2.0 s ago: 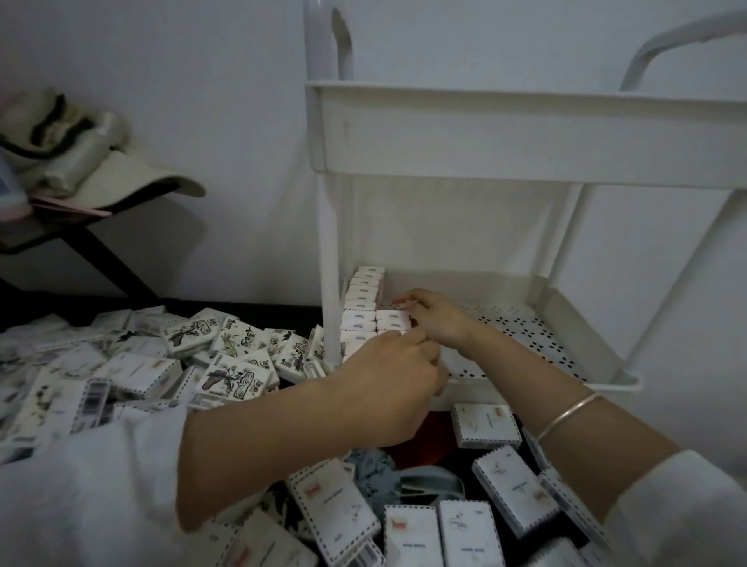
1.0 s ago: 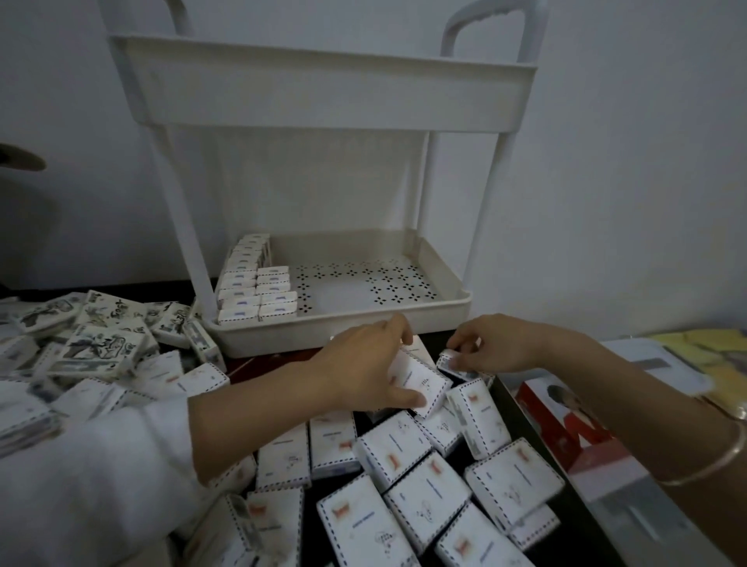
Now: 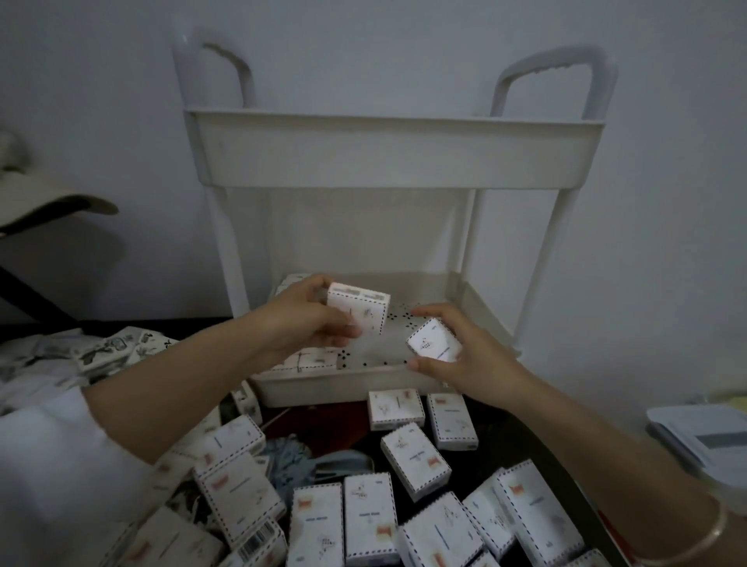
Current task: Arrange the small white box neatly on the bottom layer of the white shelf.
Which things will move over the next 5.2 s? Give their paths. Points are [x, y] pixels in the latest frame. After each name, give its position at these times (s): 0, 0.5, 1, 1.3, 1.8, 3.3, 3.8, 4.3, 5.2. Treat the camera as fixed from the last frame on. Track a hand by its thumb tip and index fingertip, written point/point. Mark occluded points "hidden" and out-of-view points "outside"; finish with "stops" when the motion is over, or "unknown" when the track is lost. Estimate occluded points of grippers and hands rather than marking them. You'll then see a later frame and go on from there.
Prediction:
small white box: [358, 309] [330, 270] [321, 303] hidden hidden [319, 311] [319, 311] [319, 311] hidden
small white box: [434, 341] [389, 301] [367, 298] [349, 284] [331, 306] [320, 302] [320, 302] [320, 302] hidden
small white box: [441, 534] hidden hidden hidden hidden [441, 535] [406, 401] [338, 276] [318, 294]
small white box: [538, 512] hidden hidden hidden hidden [522, 458] [482, 399] [390, 311] [342, 288]
left hand: [353, 323]/[352, 300] [323, 272]/[319, 234] [306, 303]/[319, 290] [303, 305]/[313, 295] [305, 309]/[332, 306] [454, 559]/[464, 478] [399, 416]/[415, 394] [331, 278]/[325, 252] [315, 286]/[321, 280]
right hand: [404, 359]/[411, 309] [394, 316]/[400, 290] [368, 296]/[367, 270] [347, 284]/[355, 270] [321, 309]/[317, 300] [498, 440]/[500, 414] [464, 377]/[458, 361] [389, 298]/[391, 288] [347, 287]/[345, 274]

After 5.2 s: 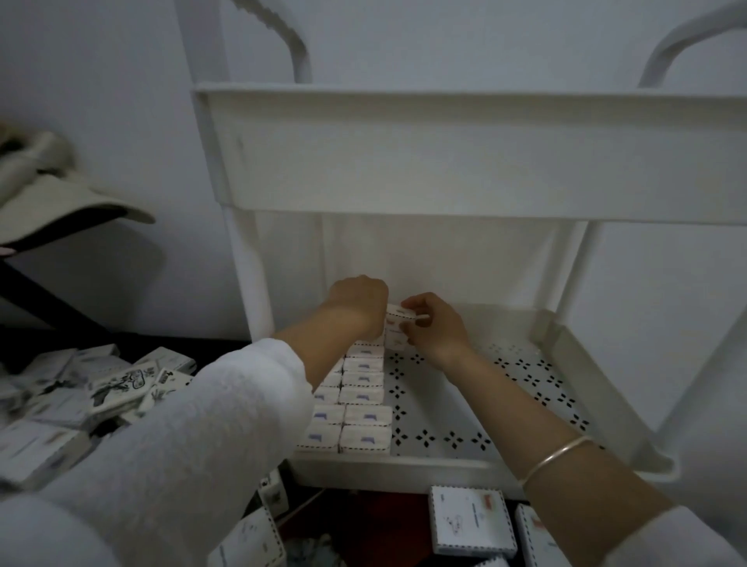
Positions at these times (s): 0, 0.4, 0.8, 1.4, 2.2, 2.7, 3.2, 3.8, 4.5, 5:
small white box: [371, 332] [375, 338] [380, 346] [389, 361] [389, 361] [389, 361] hidden hidden hidden hidden
small white box: [400, 325] [396, 324] [395, 333] [393, 352] [393, 352] [393, 352] hidden hidden hidden hidden
small white box: outside outside outside outside outside outside [391, 327] [389, 293] [377, 319] [371, 315]
small white box: outside outside outside outside outside outside [492, 434] [437, 319] [389, 318] [374, 308]
left hand: [368, 320]/[375, 310] [369, 335]/[370, 329] [415, 359]/[435, 363] outside outside outside [388, 318]/[381, 276] [375, 287]/[388, 269] [366, 312]/[371, 298] [333, 337]/[310, 341]
right hand: [406, 321]/[405, 305] [392, 325]/[385, 315] [391, 332]/[393, 294] outside outside outside [481, 417]/[475, 367] [435, 315]/[444, 300] [399, 312]/[390, 298] [373, 320]/[360, 332]

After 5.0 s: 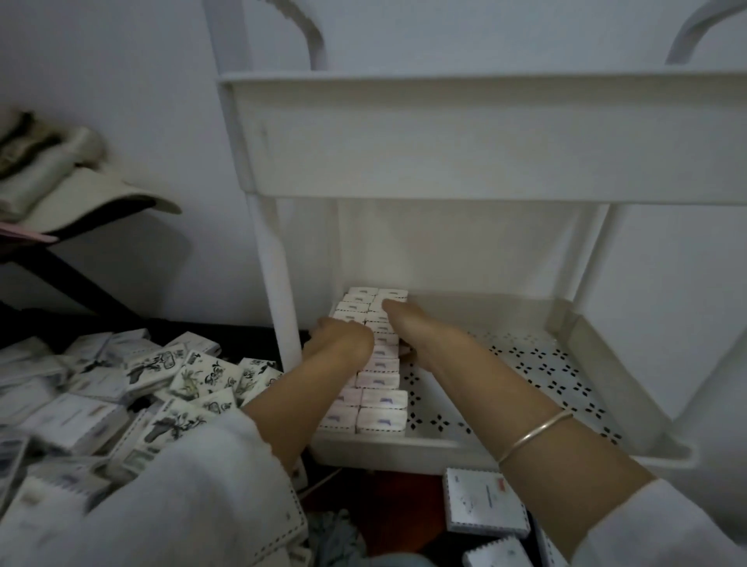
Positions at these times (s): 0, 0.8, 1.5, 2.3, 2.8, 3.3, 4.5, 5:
small white box: outside outside outside [449, 408] [431, 424] stops
small white box: outside outside outside outside [484, 366] [439, 400] [433, 403] [433, 403]
left hand: [350, 324]/[328, 328] outside outside [435, 402]/[455, 368] [415, 421]/[440, 401] [396, 434]/[431, 424] outside outside
right hand: [390, 309]/[377, 321] outside outside outside/[554, 526] [474, 350]/[479, 321] [430, 375]/[417, 374] outside outside

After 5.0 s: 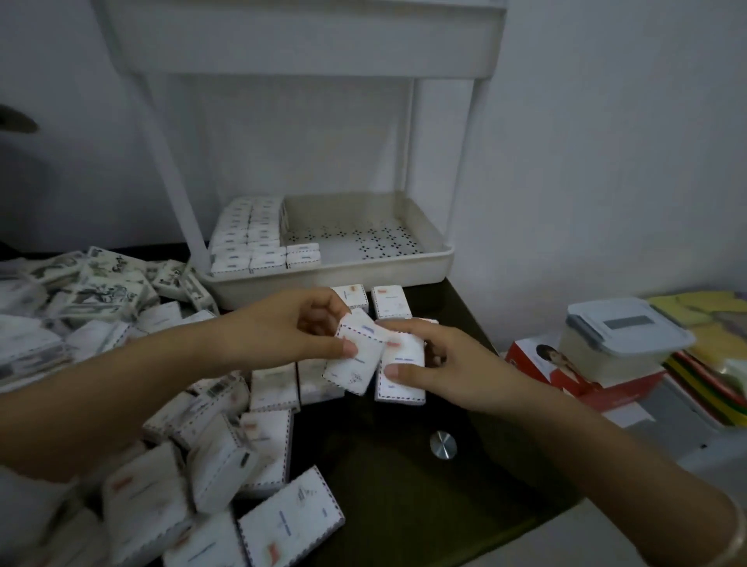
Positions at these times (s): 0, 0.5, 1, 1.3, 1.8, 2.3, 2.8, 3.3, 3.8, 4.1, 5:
small white box: [355, 352] [302, 211] [299, 244] [295, 239] stops
small white box: [400, 367] [342, 252] [333, 220] [306, 225] [295, 232] stops
small white box: [222, 459] [222, 459] [222, 459] [222, 459] [222, 459] [222, 459] [255, 420] [267, 311] [279, 249] [289, 194] [295, 225]
small white box: [291, 520] [291, 520] [291, 520] [291, 520] [291, 520] [291, 520] [318, 486] [339, 384] [337, 285] [321, 275] [325, 183]
left hand: [357, 353]/[353, 334] [298, 206]/[293, 187] [290, 234]/[303, 237] [273, 217]/[297, 226] [269, 243]/[293, 255] [200, 409]/[263, 400] [249, 441]/[273, 388] [268, 308]/[283, 286] [257, 252]/[264, 213] [282, 187]/[292, 165] [286, 224]/[298, 219]
right hand: [384, 367]/[373, 323] [347, 239]/[333, 211] [336, 215]/[333, 199] [304, 225]/[296, 212] [297, 223]/[302, 208] [278, 409]/[277, 409] [296, 493]/[298, 451] [324, 377]/[310, 315] [334, 266]/[316, 261] [322, 255]/[298, 255] [313, 177]/[314, 188]

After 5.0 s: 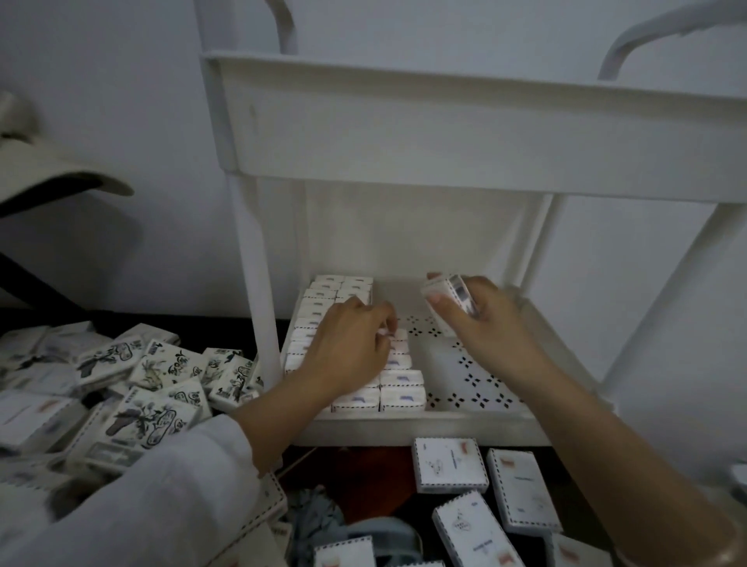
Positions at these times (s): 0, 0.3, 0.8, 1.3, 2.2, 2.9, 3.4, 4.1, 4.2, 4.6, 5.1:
small white box: [448, 300] [408, 299] [399, 324] [388, 322] stops
small white box: outside outside outside outside outside [442, 326] [390, 282] [389, 317] stops
small white box: [475, 532] [475, 532] [475, 532] [475, 532] [493, 511] [470, 358] [447, 328] [392, 306] [389, 305] stops
left hand: [379, 329]/[395, 325] [359, 329]/[387, 330] [366, 328]/[382, 340] [434, 531]/[459, 508] outside/[469, 535] [436, 353]/[453, 326] [379, 289]/[382, 269] [378, 302]/[380, 304] [379, 302]/[382, 301] [359, 308]/[368, 289] [422, 302]/[443, 296]
right hand: [432, 288]/[427, 298] [406, 296]/[409, 286] [411, 305]/[398, 290] [508, 479]/[485, 480] [488, 541]/[490, 453] [481, 313]/[478, 331] [442, 286]/[456, 306] [401, 292]/[405, 303] [397, 295]/[402, 307] [393, 296]/[386, 311] [418, 301]/[416, 299]

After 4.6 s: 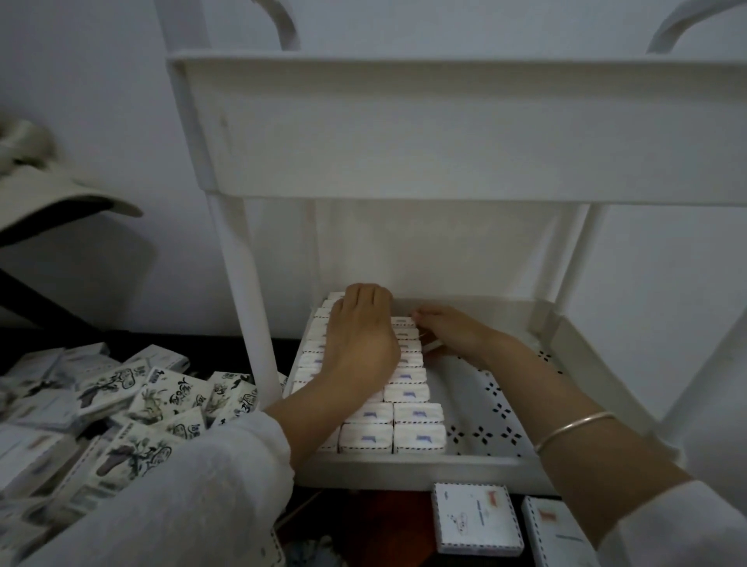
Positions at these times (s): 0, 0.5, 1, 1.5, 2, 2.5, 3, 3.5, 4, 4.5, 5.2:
small white box: [476, 519] [476, 519] [476, 519] outside [429, 326] [410, 285] [408, 312] [404, 318] stops
small white box: [558, 533] [558, 533] [558, 533] [538, 555] [528, 473] [481, 361] [450, 296] [413, 299] [403, 306] stops
left hand: [373, 330]/[383, 308] [440, 328]/[464, 321] [455, 562]/[460, 556] outside/[492, 535] [435, 332]/[425, 311] [403, 284]/[406, 266] [397, 305]/[405, 297] [385, 298]/[402, 299] [350, 299]/[365, 283] [406, 283]/[433, 285] outside/[413, 564]
right hand: [411, 316]/[404, 331] [438, 323]/[436, 320] [589, 478]/[564, 479] [528, 557]/[545, 508] [518, 464]/[527, 422] [477, 357]/[487, 328] [449, 293]/[451, 271] [412, 300]/[401, 288] [414, 305]/[411, 316] [451, 313]/[444, 304] outside

